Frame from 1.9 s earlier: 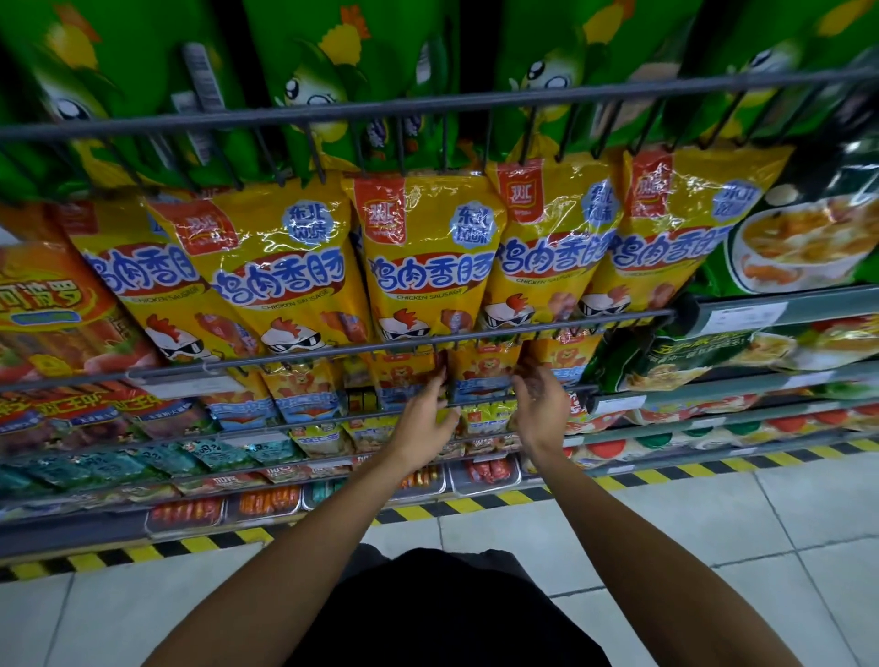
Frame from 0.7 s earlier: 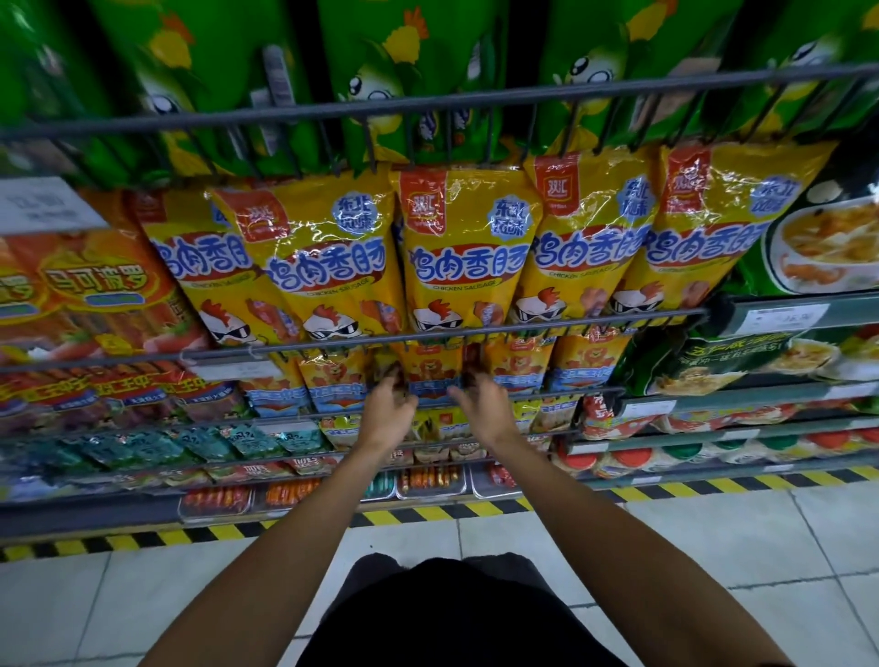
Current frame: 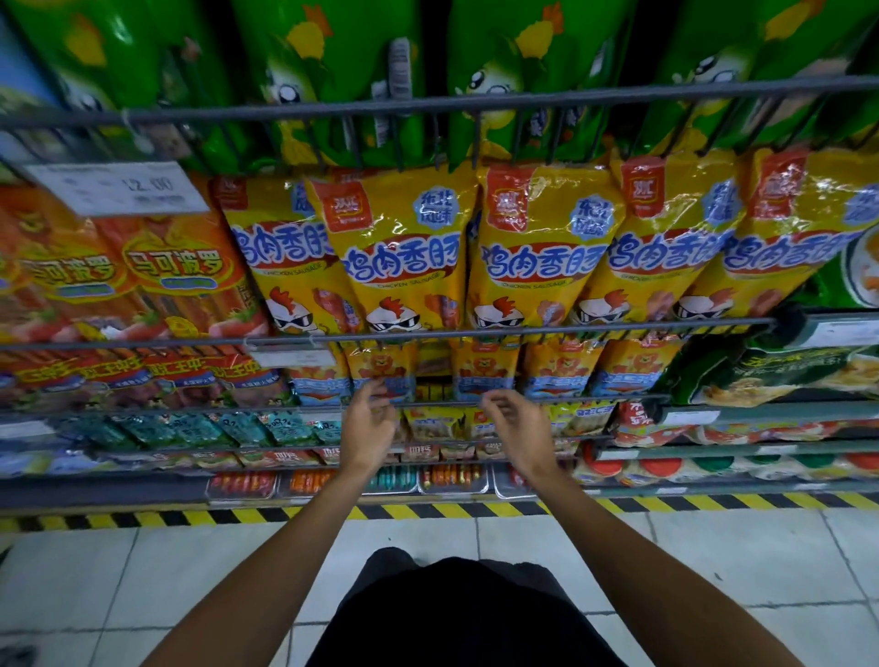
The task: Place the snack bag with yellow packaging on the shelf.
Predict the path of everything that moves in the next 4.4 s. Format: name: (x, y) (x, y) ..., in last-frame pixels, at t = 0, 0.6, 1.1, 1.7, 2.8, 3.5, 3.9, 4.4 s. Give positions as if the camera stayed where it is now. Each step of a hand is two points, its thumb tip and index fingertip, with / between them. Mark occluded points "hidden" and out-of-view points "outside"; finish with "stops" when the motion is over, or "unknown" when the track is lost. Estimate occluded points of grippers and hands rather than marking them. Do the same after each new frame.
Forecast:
yellow and blue snack bag: (383, 371) (380, 373) (402, 371) stops
yellow and blue snack bag: (319, 380) (319, 380) (319, 380) (319, 380) (334, 379) (339, 379) stops
left hand: (389, 407)/(381, 383) (361, 398)/(354, 376) (384, 393)/(373, 367) (379, 405)/(369, 379) (310, 394)/(307, 369) (316, 405)/(309, 375) stops
right hand: (483, 405)/(483, 401) (406, 381)/(413, 378) (423, 383)/(430, 384) (428, 398)/(440, 387) (352, 381)/(357, 384) stops

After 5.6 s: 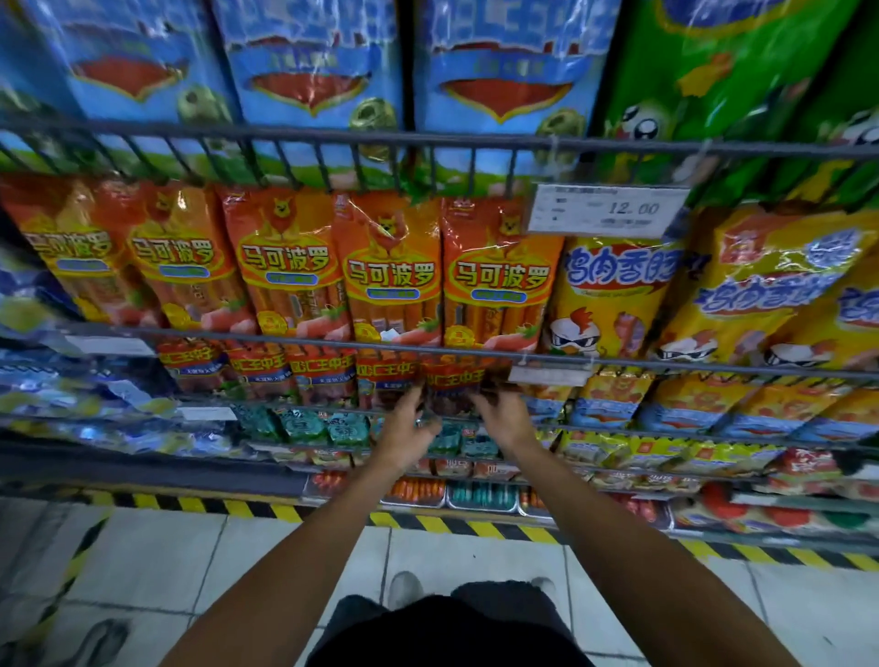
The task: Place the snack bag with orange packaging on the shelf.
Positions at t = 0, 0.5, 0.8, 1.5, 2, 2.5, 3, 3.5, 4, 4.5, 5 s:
left hand: (439, 421)/(417, 381) (420, 424)/(428, 382) (427, 415)/(438, 362) (362, 422)/(353, 381) (366, 422)/(358, 387) (373, 419)/(364, 388) (311, 412)/(310, 369) (252, 410)/(248, 371) (223, 413)/(230, 371) (213, 415)/(227, 363) (222, 408)/(229, 366)
right hand: (472, 393)/(476, 401) (480, 406)/(486, 392) (456, 411)/(474, 368) (426, 427)/(433, 393) (387, 405)/(401, 386) (384, 414)/(409, 384) (366, 408)/(368, 380) (311, 410)/(310, 371) (288, 418)/(281, 377) (277, 409)/(273, 364) (279, 417)/(278, 373)

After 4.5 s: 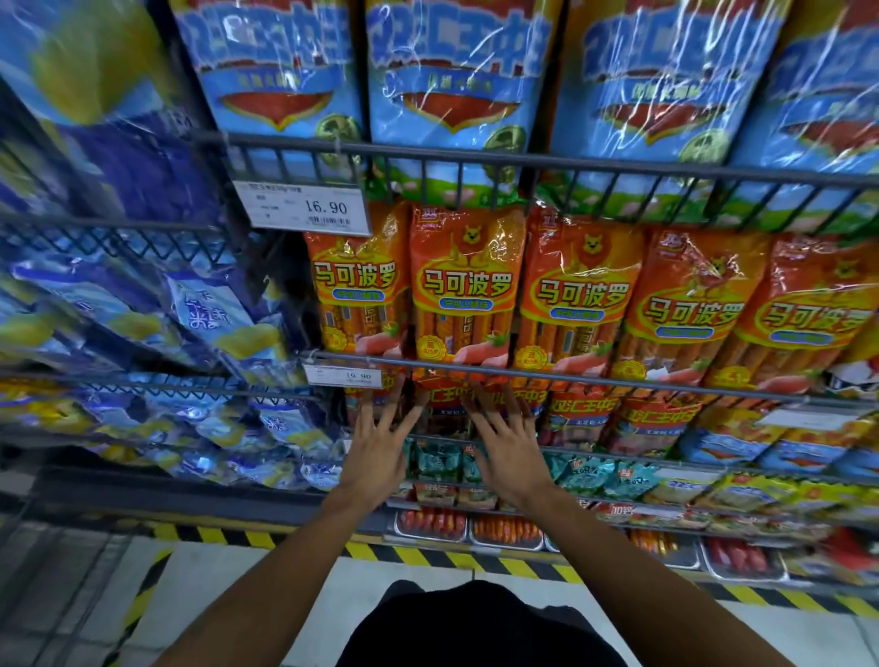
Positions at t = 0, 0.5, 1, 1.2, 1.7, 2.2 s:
left hand: (398, 450)/(418, 395) (407, 443)/(411, 398) (411, 445)/(413, 400) (419, 456)/(416, 404) (453, 464)/(455, 416) (504, 479)/(515, 428)
right hand: (474, 445)/(469, 397) (478, 453)/(472, 407) (479, 452)/(476, 402) (494, 466)/(500, 414) (539, 472)/(547, 430) (585, 473)/(594, 427)

